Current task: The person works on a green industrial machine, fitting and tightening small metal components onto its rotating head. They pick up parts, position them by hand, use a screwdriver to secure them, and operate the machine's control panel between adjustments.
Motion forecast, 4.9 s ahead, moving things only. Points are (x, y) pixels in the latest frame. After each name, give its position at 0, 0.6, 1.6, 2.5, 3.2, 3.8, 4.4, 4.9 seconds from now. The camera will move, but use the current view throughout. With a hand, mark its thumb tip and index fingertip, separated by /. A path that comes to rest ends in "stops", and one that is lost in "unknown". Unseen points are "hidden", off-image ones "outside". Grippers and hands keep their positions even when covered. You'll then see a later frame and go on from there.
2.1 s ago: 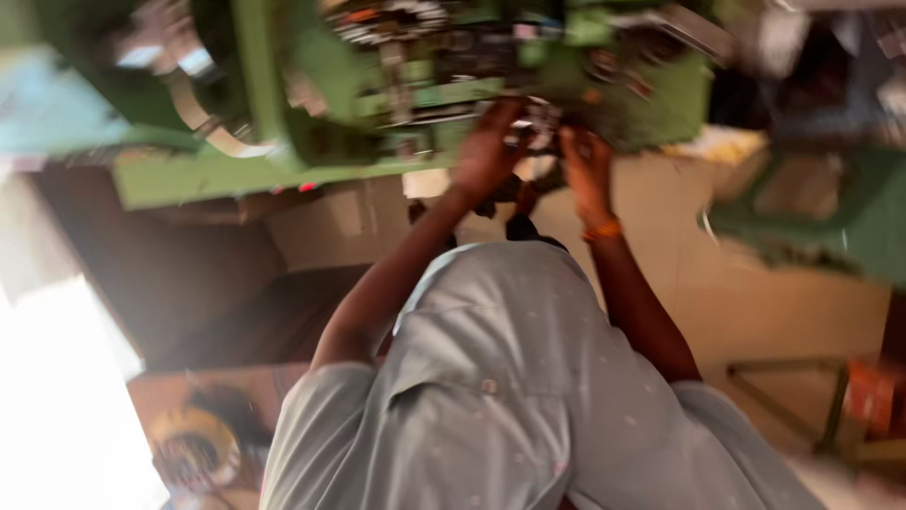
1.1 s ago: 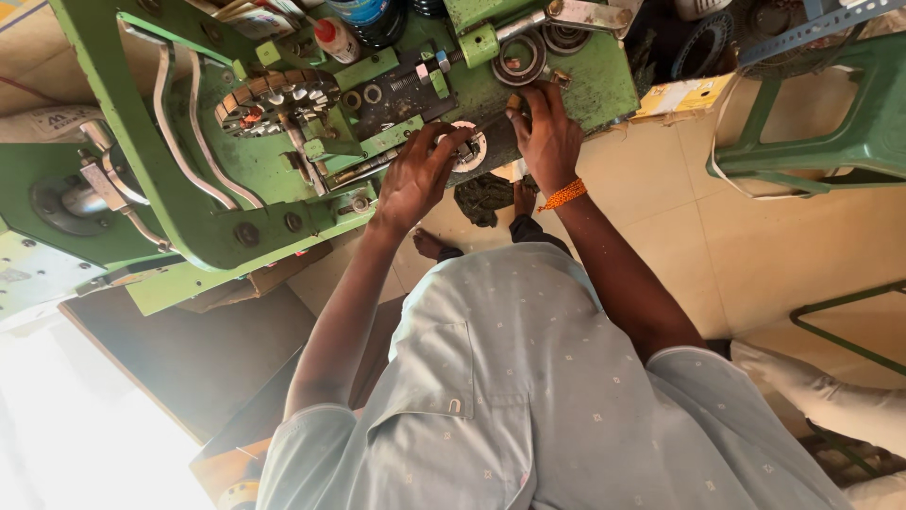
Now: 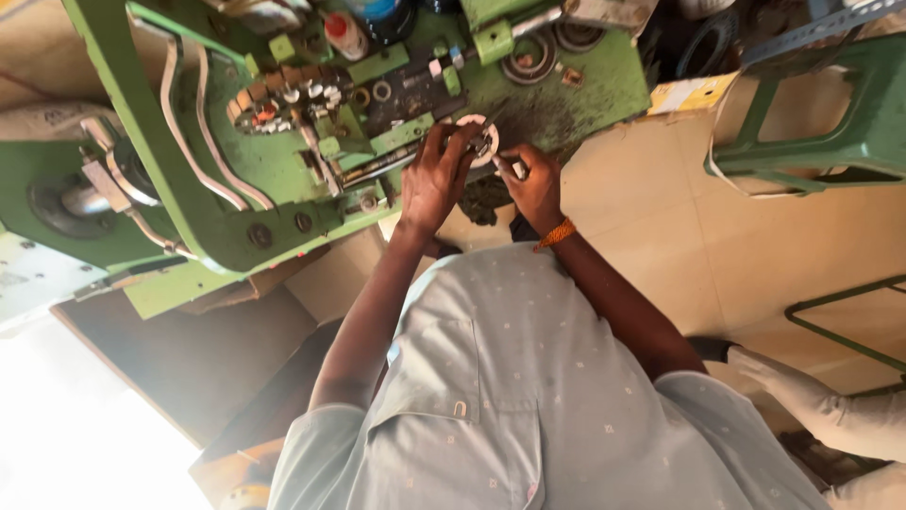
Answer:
L-shaped hex key: (505, 164) (508, 166) (570, 113) hidden hidden (515, 170) hidden hidden
small silver metal piece: hidden hidden hidden (430, 125) (465, 159) (470, 171) (464, 184) (456, 165)
left hand: (470, 154)/(476, 126) (470, 153)/(474, 127) (426, 136)/(425, 114) (431, 136)/(434, 132) (453, 168)/(447, 158) (446, 197)/(462, 169) (453, 186)/(450, 170) (456, 183)/(444, 152)
right hand: (497, 158)/(506, 154) (492, 159)/(503, 156) (548, 101)/(557, 106) (553, 96)/(560, 88) (474, 162)/(468, 155) (476, 172)/(479, 171) (472, 181)/(473, 174) (469, 171)/(471, 167)

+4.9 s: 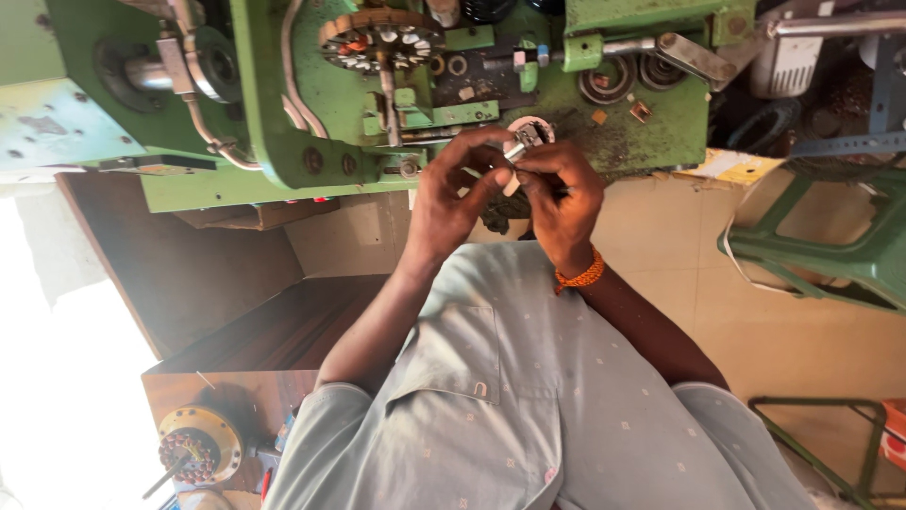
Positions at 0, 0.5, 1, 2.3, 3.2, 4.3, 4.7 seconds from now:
small brown square shim: (599, 118) (599, 118) (599, 118) (599, 118) (599, 115) (548, 151) (550, 151)
small silver metal piece: (512, 156) (487, 173) (500, 183) (535, 159) hidden hidden hidden
left hand: (508, 173)/(506, 140) (486, 173)/(469, 138) (494, 186)/(492, 175) (519, 153)/(533, 128) (525, 152)/(526, 118) (542, 125)/(531, 105) (539, 158)/(525, 97)
right hand: (522, 167)/(526, 163) (497, 176)/(499, 163) (497, 188)/(509, 167) (530, 161)/(542, 161) (594, 116)/(605, 115) (547, 152)/(548, 151) (546, 152)/(548, 152)

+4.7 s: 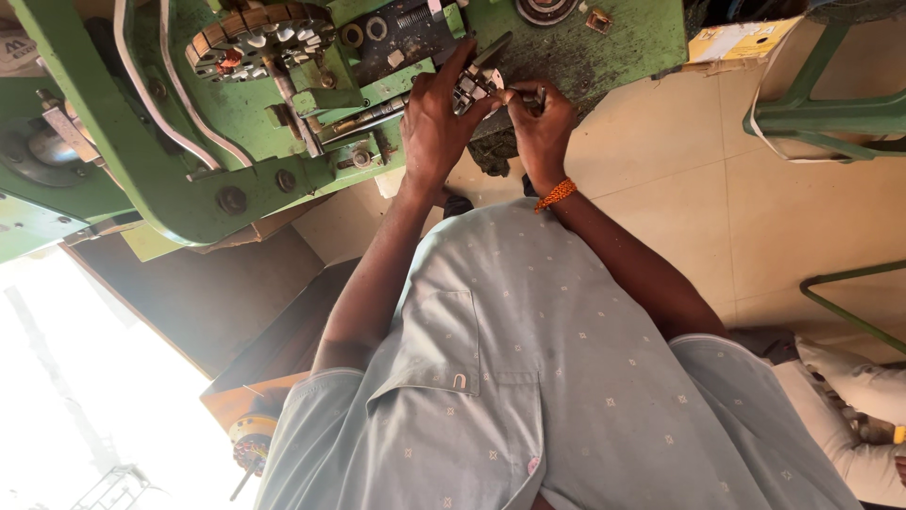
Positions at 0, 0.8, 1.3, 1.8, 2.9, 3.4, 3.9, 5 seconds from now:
L-shaped hex key: (535, 96) (541, 100) (544, 103) (528, 104) (524, 77) hidden hidden (620, 75)
left hand: (499, 105)/(465, 40) (481, 109)/(426, 49) (492, 66)/(479, 57) (481, 64)/(470, 49) (498, 84)/(482, 52) (483, 116)/(462, 66) (484, 112)/(456, 73) (487, 118)/(480, 78)
right hand: (509, 92)/(512, 92) (503, 96)/(505, 94) (513, 96)/(515, 89) (494, 108)/(495, 109) (500, 87)/(500, 84) (521, 81)/(530, 53) (495, 96)/(510, 52) (608, 39)/(608, 23)

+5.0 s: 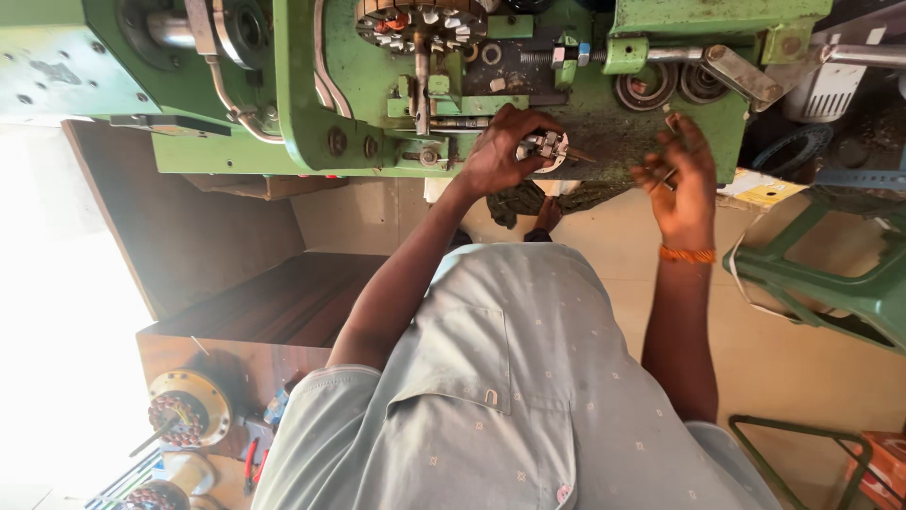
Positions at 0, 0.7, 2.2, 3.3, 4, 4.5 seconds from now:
L-shaped hex key: (665, 176) (608, 216) (565, 188) (565, 174) (595, 173) (571, 163)
left hand: (547, 166)/(556, 131) (535, 168)/(549, 132) (528, 167)/(538, 127) (536, 174)/(543, 137) (525, 182)/(558, 132) (522, 187)/(553, 145)
right hand: (667, 142)/(669, 130) (614, 214)/(606, 205) (571, 195)/(577, 187) (593, 179)/(587, 185) (616, 183)/(612, 184) (589, 169)/(590, 168)

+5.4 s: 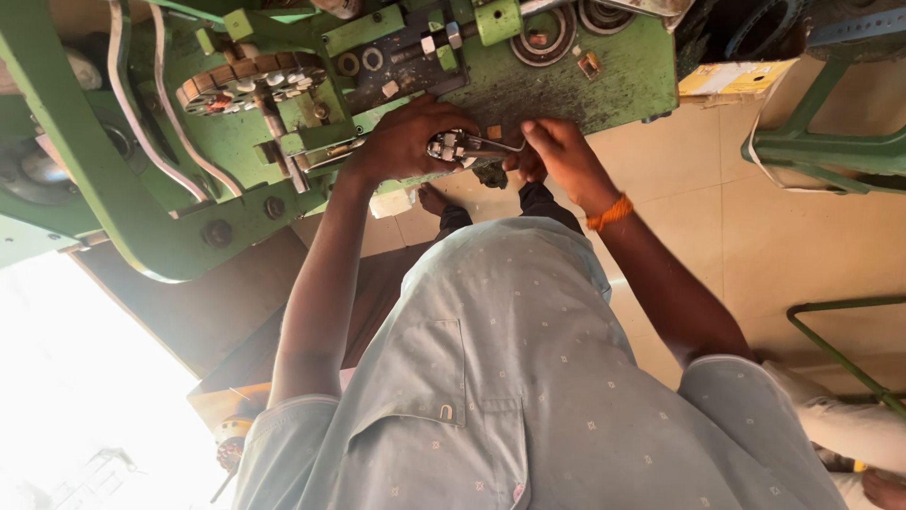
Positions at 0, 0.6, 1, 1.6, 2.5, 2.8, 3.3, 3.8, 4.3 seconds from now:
round metal winding head with shaft and plates: (453, 146) (458, 144) (469, 134) (463, 133) (469, 137) (477, 133) (477, 117) (443, 135) hidden
L-shaped hex key: (503, 146) (500, 140) (514, 120) (506, 143) (514, 144) (532, 132) (543, 99) (531, 105) (517, 111)
left hand: (454, 175)/(474, 132) (461, 168)/(474, 129) (473, 163)/(478, 106) (460, 157)/(462, 112) (468, 154)/(465, 115) (475, 151)/(470, 108) (484, 133)/(466, 92) (430, 220)/(371, 199) (286, 212)/(292, 206)
right hand: (525, 126)/(515, 138) (520, 140)/(515, 133) (540, 122)/(535, 126) (528, 149)/(526, 138) (532, 149)/(527, 151) (552, 136)/(552, 139) (573, 117)/(560, 115) (436, 145)/outside unknown

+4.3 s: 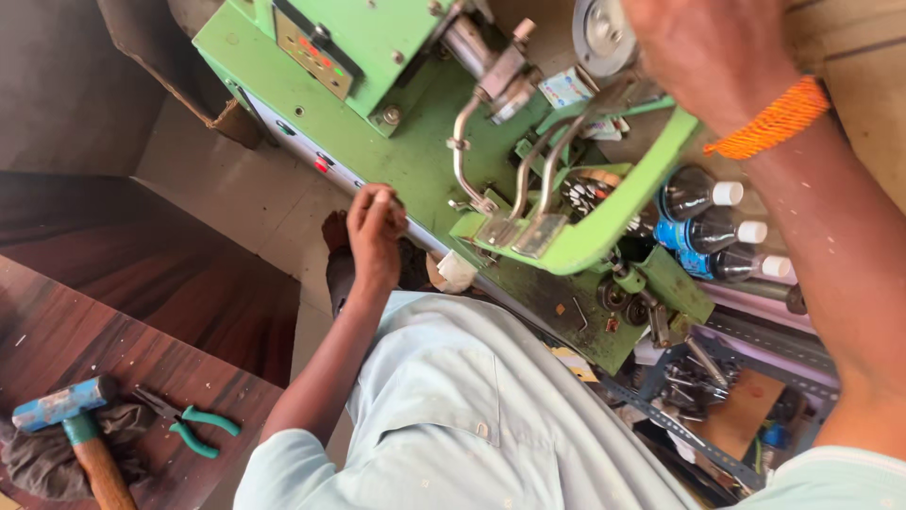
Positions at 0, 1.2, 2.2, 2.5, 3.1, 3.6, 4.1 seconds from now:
round metal winding head with shaft and plates: hidden (508, 122) (496, 120) (496, 128) (472, 123) (489, 114) (489, 120)
steel clamp lever handle: (706, 361) (706, 361) (706, 361) (706, 361) (706, 361) (679, 367) (680, 366)
left hand: (387, 194)/(392, 194) (490, 127)/(457, 85) (538, 178)/(532, 168) (541, 182)/(541, 173) (513, 175)/(504, 177) (525, 167)/(513, 164) (530, 166)/(512, 159)

